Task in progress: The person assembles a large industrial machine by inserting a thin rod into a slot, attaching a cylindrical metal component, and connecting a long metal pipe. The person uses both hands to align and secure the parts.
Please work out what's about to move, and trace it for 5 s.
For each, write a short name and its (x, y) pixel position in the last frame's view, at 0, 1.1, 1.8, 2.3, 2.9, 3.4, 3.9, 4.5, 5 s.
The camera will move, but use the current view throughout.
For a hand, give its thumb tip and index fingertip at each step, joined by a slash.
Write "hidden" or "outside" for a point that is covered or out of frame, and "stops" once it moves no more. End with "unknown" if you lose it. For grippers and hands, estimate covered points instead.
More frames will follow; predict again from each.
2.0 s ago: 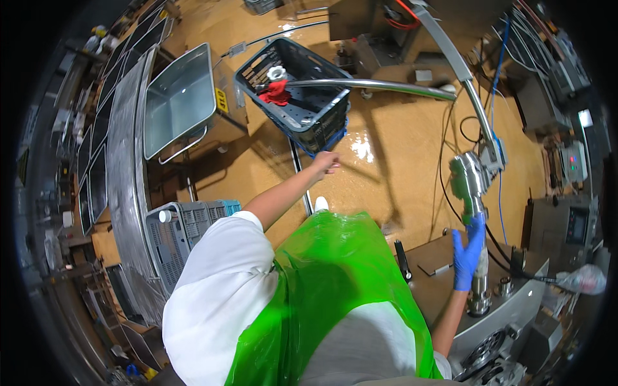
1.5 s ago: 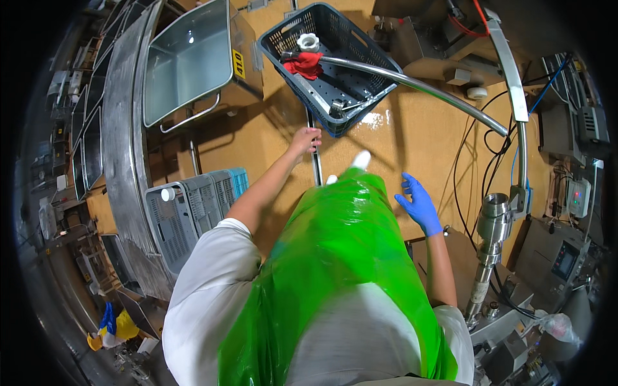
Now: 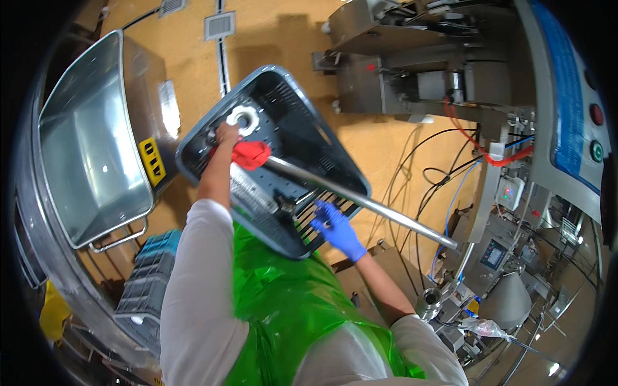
long steel pipe: (352, 197) (366, 211) (548, 239) (524, 174) (420, 52) hidden hidden hidden hidden
steel coupling nut: (285, 206) (285, 206) (285, 206) (285, 206) (273, 167) (483, 246) hidden (378, 189) (276, 231)
red cloth: (250, 154) (247, 175) (242, 153) (239, 138) stops
left hand: (237, 124)/(234, 129) (245, 185)/(242, 178) (506, 326)/(557, 232) unknown
right hand: (317, 222)/(320, 206) (447, 230)/(433, 234) (455, 165)/(451, 137) (289, 152)/(297, 160) (266, 161)/(266, 164) (495, 213)/(484, 171) unknown

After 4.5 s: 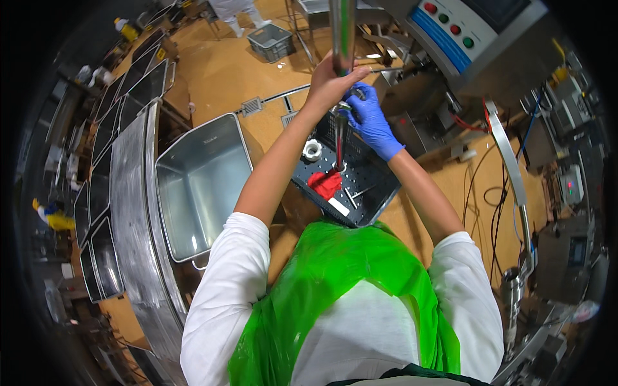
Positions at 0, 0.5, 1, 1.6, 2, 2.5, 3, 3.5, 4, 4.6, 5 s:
long steel pipe: (342, 58) (293, 69) (306, 165) (460, 240) (477, 245) (459, 188) (445, 195) (451, 198) (458, 192) stops
steel coupling nut: (350, 100) (359, 142) (452, 206) (481, 268) (478, 262) (507, 251) (504, 254) (504, 261) stops
left hand: (365, 74)/(348, 58) (326, 78)/(323, 81) unknown
right hand: (344, 112)/(344, 95) (341, 150)/(342, 139) (414, 188)/(414, 170) (451, 255)/(448, 251) (467, 257)/(460, 244) (502, 263)/(499, 246) (502, 270)/(499, 255) (502, 275)/(499, 261) stops

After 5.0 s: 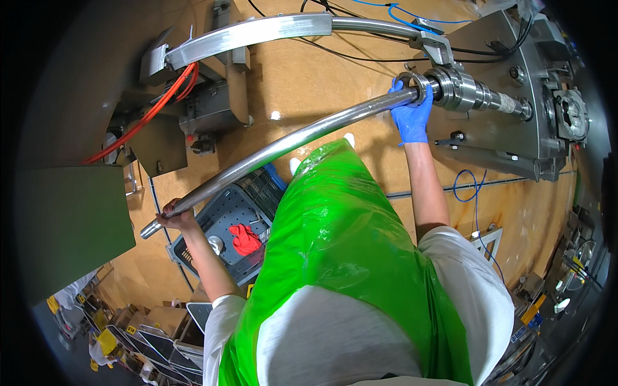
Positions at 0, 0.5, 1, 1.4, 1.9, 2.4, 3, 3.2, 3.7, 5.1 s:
steel coupling nut: (411, 89) (413, 90) (411, 92) (412, 89) (422, 92) (425, 89) stops
left hand: (155, 214)/(164, 214) (154, 202)/(163, 201) (160, 218)/(168, 217) (162, 209)/(170, 212) (152, 202)/(161, 204) (153, 201)/(161, 203) (154, 203)/(161, 205) (151, 201)/(159, 202) stops
right hand: (430, 87)/(405, 79) (431, 89)/(408, 79) (431, 88)/(409, 81) (430, 88)/(409, 78) (437, 90)/(420, 81) (440, 91)/(427, 81) (438, 91)/(422, 81) (441, 97)/(423, 79) (435, 94)/(415, 77) (438, 98)/(423, 83)

